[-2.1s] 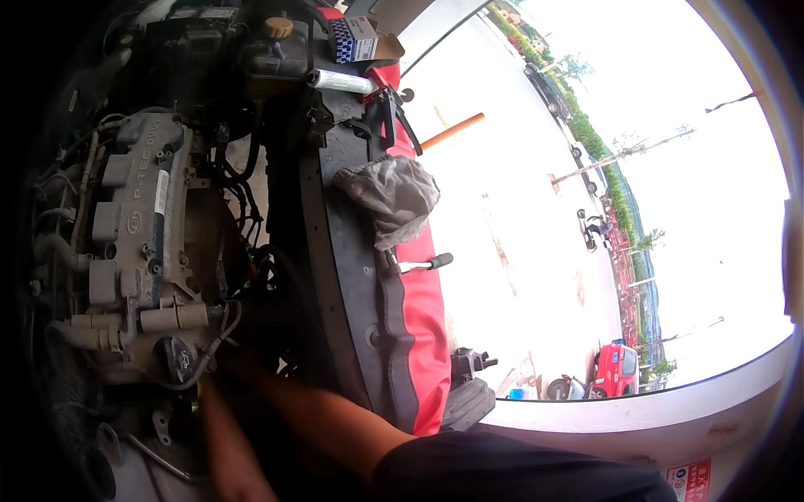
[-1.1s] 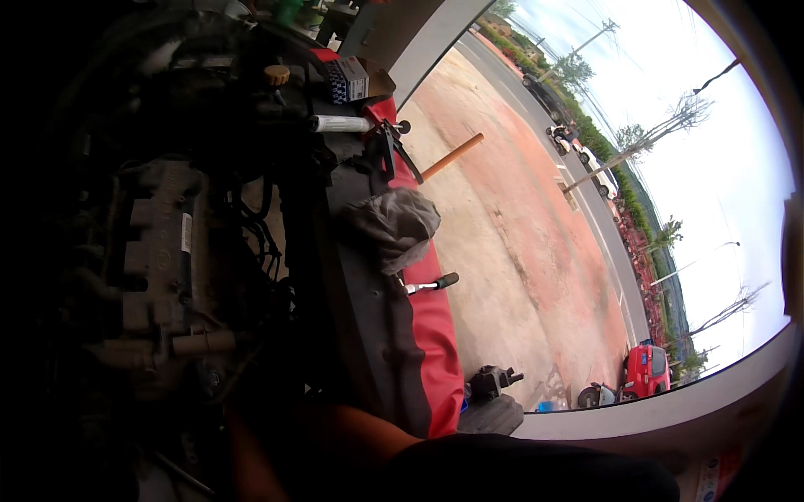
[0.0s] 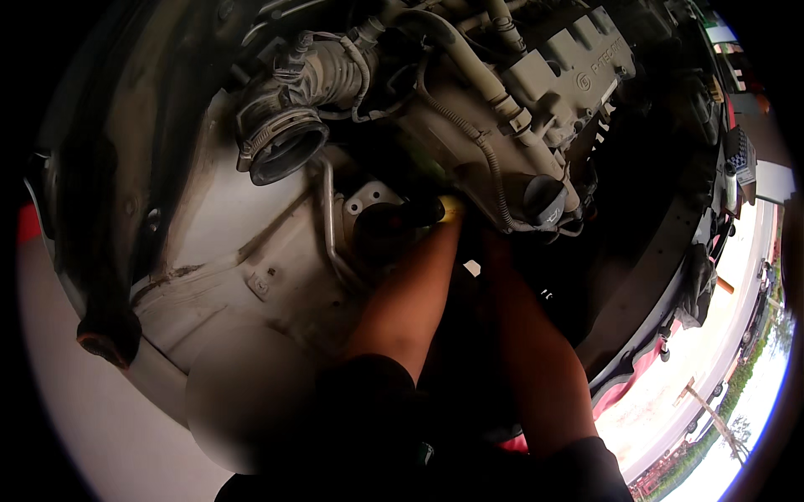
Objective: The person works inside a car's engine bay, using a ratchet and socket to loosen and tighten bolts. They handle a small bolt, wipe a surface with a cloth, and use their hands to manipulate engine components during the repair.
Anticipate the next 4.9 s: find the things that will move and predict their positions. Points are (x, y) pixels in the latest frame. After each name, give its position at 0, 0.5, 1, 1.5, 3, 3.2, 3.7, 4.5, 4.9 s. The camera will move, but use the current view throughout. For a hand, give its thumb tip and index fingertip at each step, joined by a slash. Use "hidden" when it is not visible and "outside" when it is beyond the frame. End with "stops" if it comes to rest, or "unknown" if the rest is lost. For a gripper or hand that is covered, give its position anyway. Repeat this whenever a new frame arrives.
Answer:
left hand: (462, 199)/(456, 196) (476, 207)/(472, 200) (481, 212)/(478, 207) (483, 220)/(477, 215) (474, 221)/(472, 214) (479, 220)/(477, 213) (477, 220)/(473, 213) (457, 221)/(458, 209) (456, 213)/(455, 206)
right hand: (472, 220)/(480, 215) (483, 221)/(487, 219) (485, 220)/(483, 224) (488, 219)/(477, 219) (483, 216)/(473, 216) (489, 217)/(480, 217) (486, 217)/(476, 217) (476, 217)/(477, 220) (474, 217)/(474, 222)

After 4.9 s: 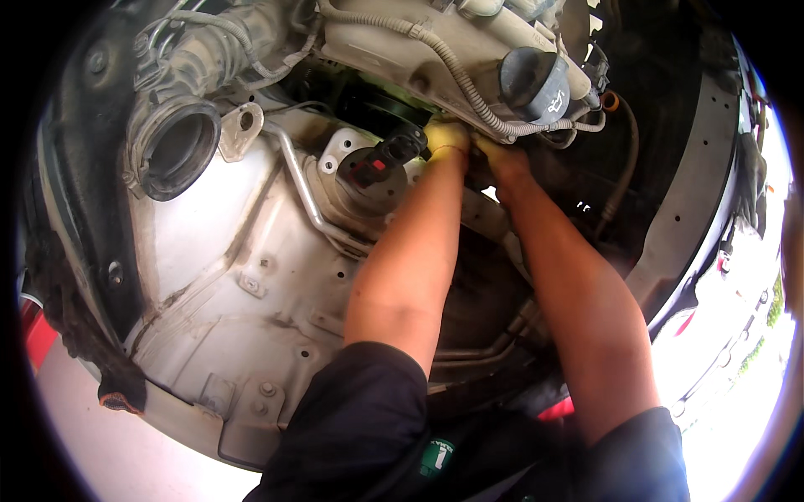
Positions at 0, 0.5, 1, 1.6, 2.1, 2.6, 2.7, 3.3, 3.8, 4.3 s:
left hand: (456, 138)/(453, 130) (452, 138)/(452, 135) (460, 132)/(456, 130) (471, 126)/(470, 124) (466, 129)/(460, 124) (469, 132)/(465, 132) (472, 133)/(467, 129) (477, 128)/(471, 122) (468, 123)/(461, 121) (474, 135)/(471, 134)
right hand: (473, 136)/(477, 142) (472, 136)/(476, 140) (474, 136)/(478, 140) (483, 135)/(484, 140) (483, 132)/(482, 140) (480, 132)/(478, 139) (484, 131)/(485, 138) (498, 132)/(484, 141) (491, 131)/(481, 139) (486, 131)/(475, 141)

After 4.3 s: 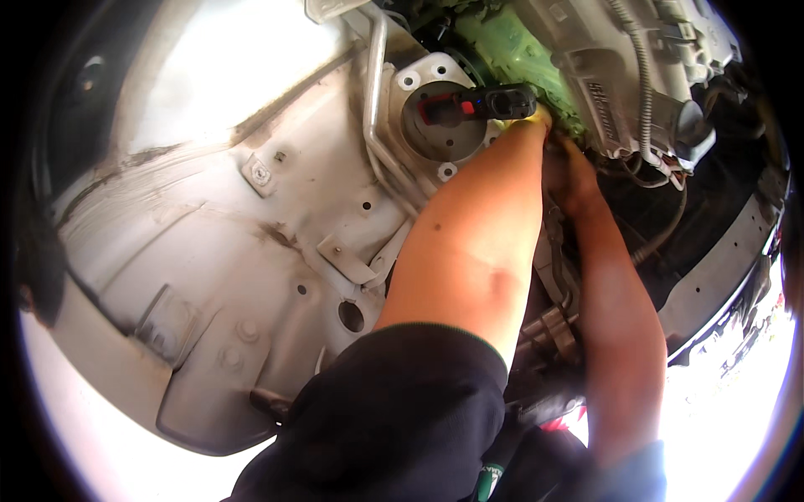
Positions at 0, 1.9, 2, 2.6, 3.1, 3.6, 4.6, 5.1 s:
small silver bolt: hidden hidden hidden hidden (533, 390) (616, 278) hidden hidden
small silver bolt: hidden hidden hidden hidden (524, 393) (597, 468) hidden hidden
left hand: (531, 131)/(527, 129) (462, 328)/(466, 317) (459, 323)/(462, 312) (454, 303)/(454, 297) (524, 394)/(541, 392) (612, 294)/(615, 278) (541, 127)/(539, 128) (560, 128)/(555, 124)
right hand: (558, 134)/(539, 137) (451, 330)/(447, 328) (450, 321)/(447, 319) (449, 296)/(448, 300) (528, 392)/(528, 385) (606, 473)/(607, 455) (545, 178)/(544, 173) (519, 146)/(513, 145)

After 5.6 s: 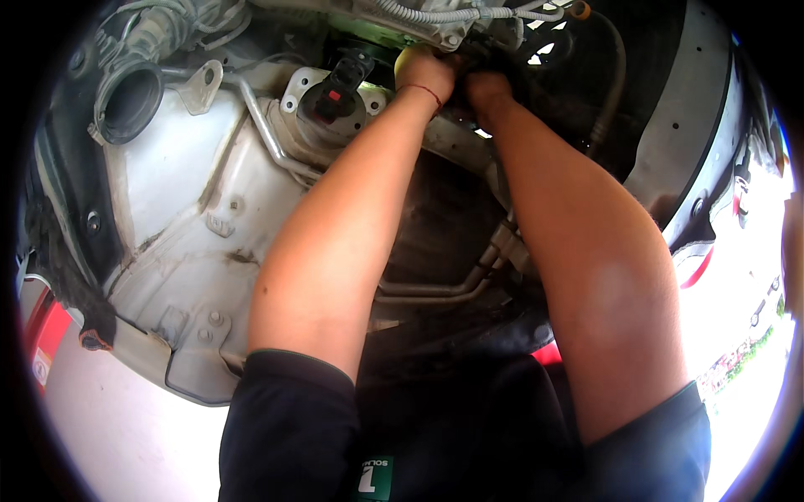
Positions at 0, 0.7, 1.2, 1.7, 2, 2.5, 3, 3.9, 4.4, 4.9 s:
left hand: (460, 61)/(447, 60) (463, 62)/(438, 58) (457, 61)/(439, 64) (457, 61)/(436, 58) (456, 67)/(433, 57) (458, 56)/(440, 55) (454, 60)/(433, 51) (455, 58)/(429, 49) (455, 62)/(435, 53) (465, 64)/(438, 45)
right hand: (469, 109)/(471, 97) (462, 90)/(461, 92) (453, 74)/(456, 80) (450, 75)/(454, 80) (450, 78)/(456, 84) (450, 74)/(454, 81) (445, 67)/(440, 77) (448, 66)/(442, 76) (471, 110)/(482, 101) (463, 106)/(467, 100)

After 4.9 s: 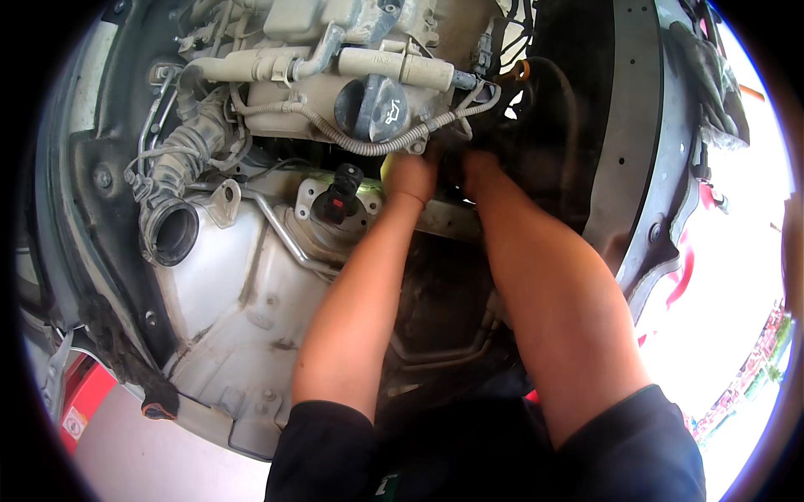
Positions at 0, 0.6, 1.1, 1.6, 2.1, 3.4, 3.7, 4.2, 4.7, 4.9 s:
left hand: (441, 146)/(415, 132) (454, 146)/(437, 138) (432, 149)/(421, 154) (430, 144)/(413, 133) (443, 140)/(426, 132) (439, 143)/(424, 138) (433, 140)/(415, 126) (439, 144)/(425, 130) (439, 140)/(422, 127) (431, 143)/(416, 137)
right hand: (454, 177)/(457, 169) (467, 157)/(469, 150) (452, 152)/(444, 144) (442, 158)/(430, 149) (448, 150)/(433, 141) (451, 148)/(432, 153) (445, 147)/(429, 154) (451, 153)/(437, 154) (461, 152)/(439, 145) (448, 146)/(428, 155)

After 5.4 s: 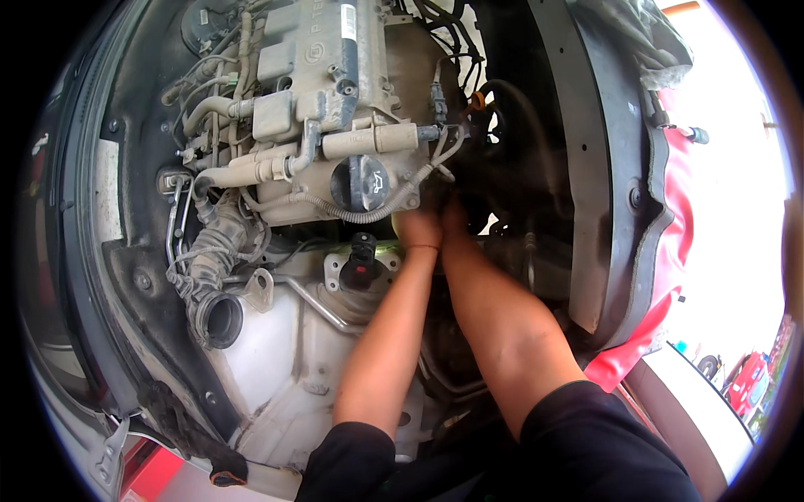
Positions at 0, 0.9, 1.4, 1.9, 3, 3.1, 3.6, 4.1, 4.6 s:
left hand: (437, 188)/(421, 178) (438, 190)/(419, 183) (438, 194)/(427, 193) (442, 189)/(432, 190) (440, 200)/(435, 185) (441, 201)/(436, 185) (436, 200)/(428, 187) (441, 195)/(431, 181) (441, 192)/(434, 188)
right hand: (452, 188)/(441, 199) (455, 188)/(447, 193) (466, 189)/(451, 187) unknown

